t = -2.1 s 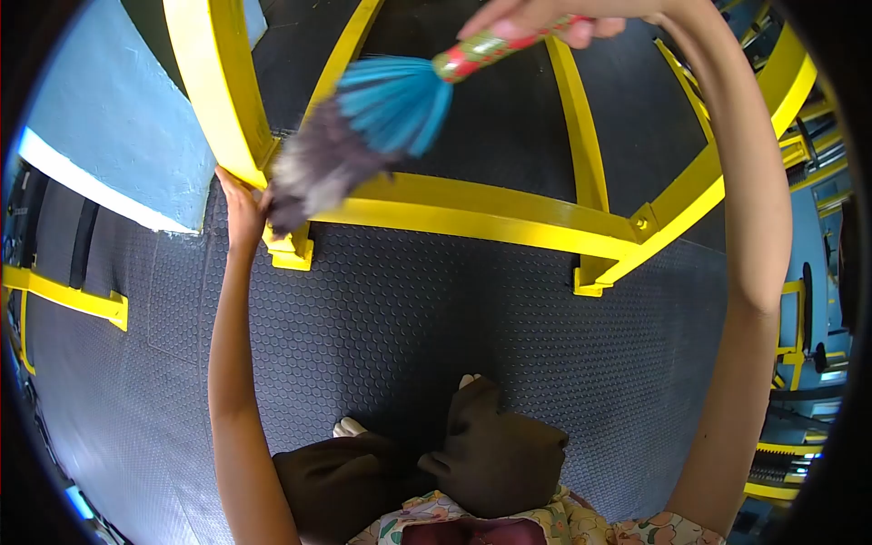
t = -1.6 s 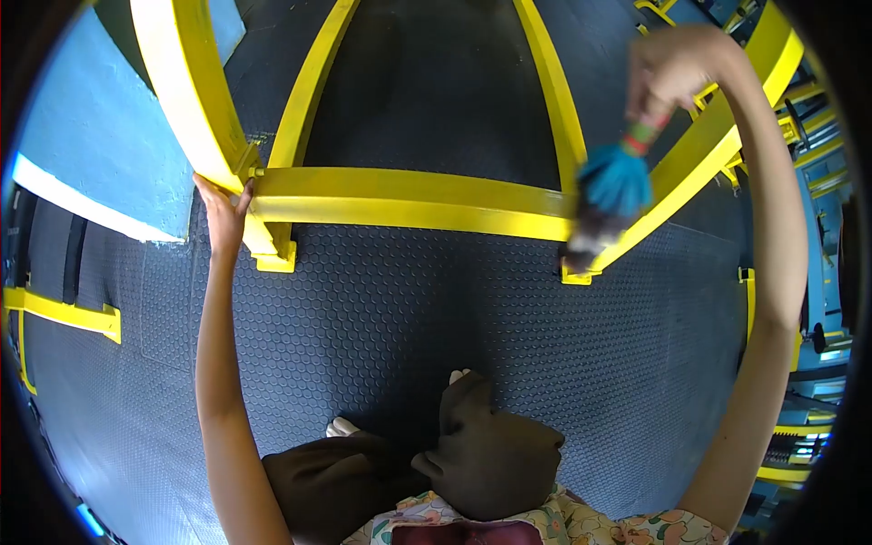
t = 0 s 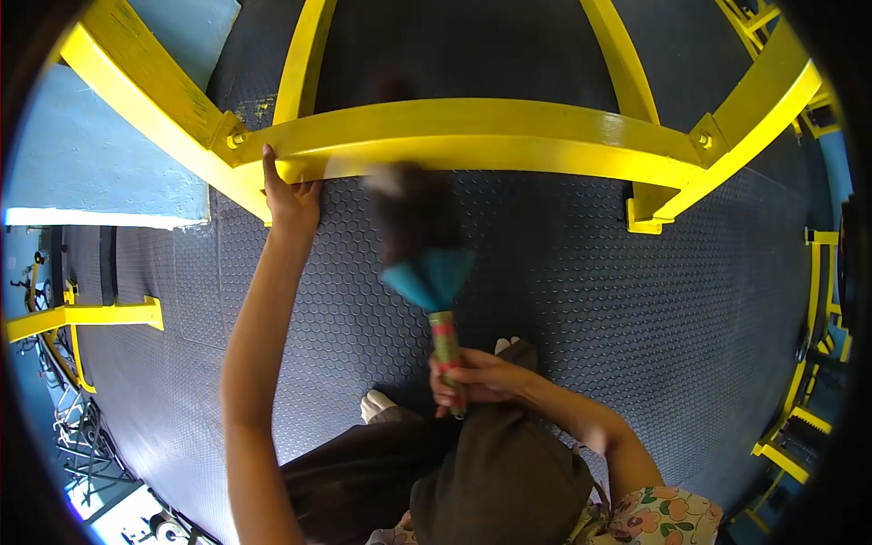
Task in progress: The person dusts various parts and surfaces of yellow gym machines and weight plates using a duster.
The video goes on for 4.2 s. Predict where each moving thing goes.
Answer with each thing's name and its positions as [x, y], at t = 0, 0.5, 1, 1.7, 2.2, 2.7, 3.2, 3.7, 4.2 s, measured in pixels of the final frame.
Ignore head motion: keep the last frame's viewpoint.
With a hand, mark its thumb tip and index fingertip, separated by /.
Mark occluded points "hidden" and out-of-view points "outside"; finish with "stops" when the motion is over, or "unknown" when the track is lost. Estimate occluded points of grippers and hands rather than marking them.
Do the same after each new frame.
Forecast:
feather duster with blue collar and red-green handle: [420, 238] [350, 229] [572, 233] [652, 231] [300, 251] [340, 290] [329, 311] [335, 311] [336, 303]
left hand: [265, 150]/[283, 150] [272, 150]/[289, 147] [270, 151]/[281, 155] [269, 152]/[283, 156] [241, 191]/[274, 180] [256, 192]/[234, 195] [276, 196]/[232, 193] stops
right hand: [452, 374]/[434, 374] [404, 366]/[391, 368] [549, 360]/[537, 352] [632, 348]/[613, 341] [354, 376]/[351, 379] [372, 399]/[370, 397] [366, 412]/[367, 409] [366, 414]/[366, 413] [369, 413]/[365, 405]

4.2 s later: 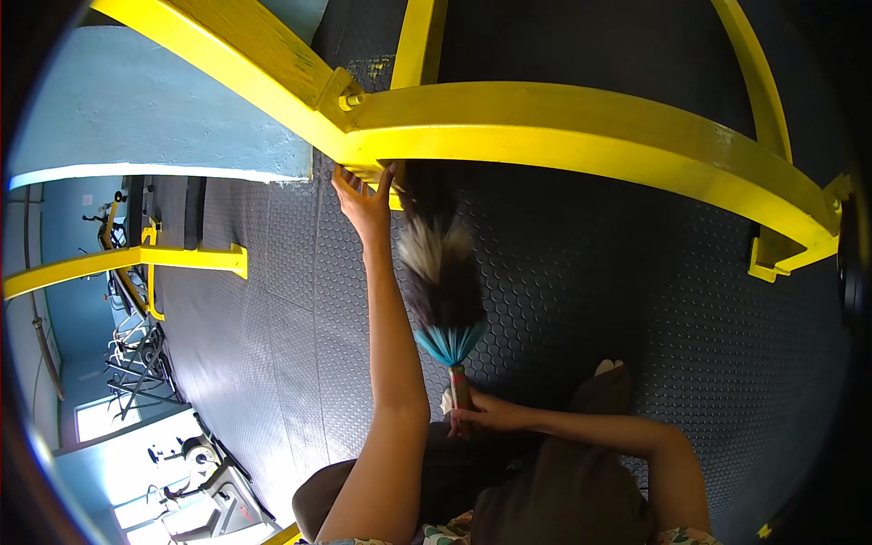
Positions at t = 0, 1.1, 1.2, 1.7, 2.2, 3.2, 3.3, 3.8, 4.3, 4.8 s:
feather duster with blue collar and red-green handle: [446, 293] [808, 122] [748, 36] outside outside [770, 82] [819, 145] [815, 411] [788, 378] [746, 351]
left hand: [395, 168]/[343, 161] [404, 73]/[406, 75] [411, 74]/[417, 80] [414, 70]/[424, 74] [417, 70]/[426, 74] [419, 76]/[424, 81] [428, 74]/[426, 79] [762, 267]/[775, 217] [750, 200]/[725, 128] [750, 199]/[724, 129]

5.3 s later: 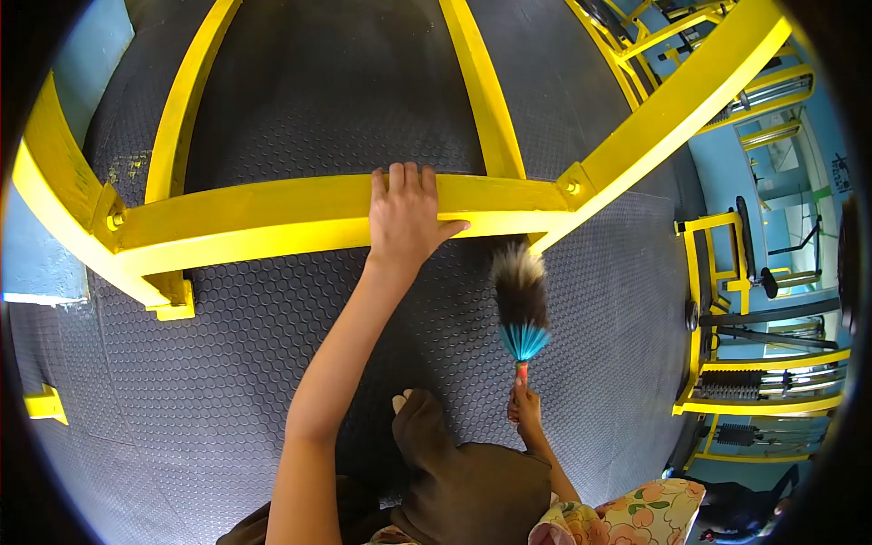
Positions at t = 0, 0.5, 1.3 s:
feather duster with blue collar and red-green handle: [522, 305] [546, 352] [595, 304]
left hand: [459, 221]/[422, 173] [459, 222]/[421, 175] [454, 218]/[434, 160]
right hand: [518, 381]/[515, 400] [566, 421]/[561, 439] [622, 413]/[600, 436]

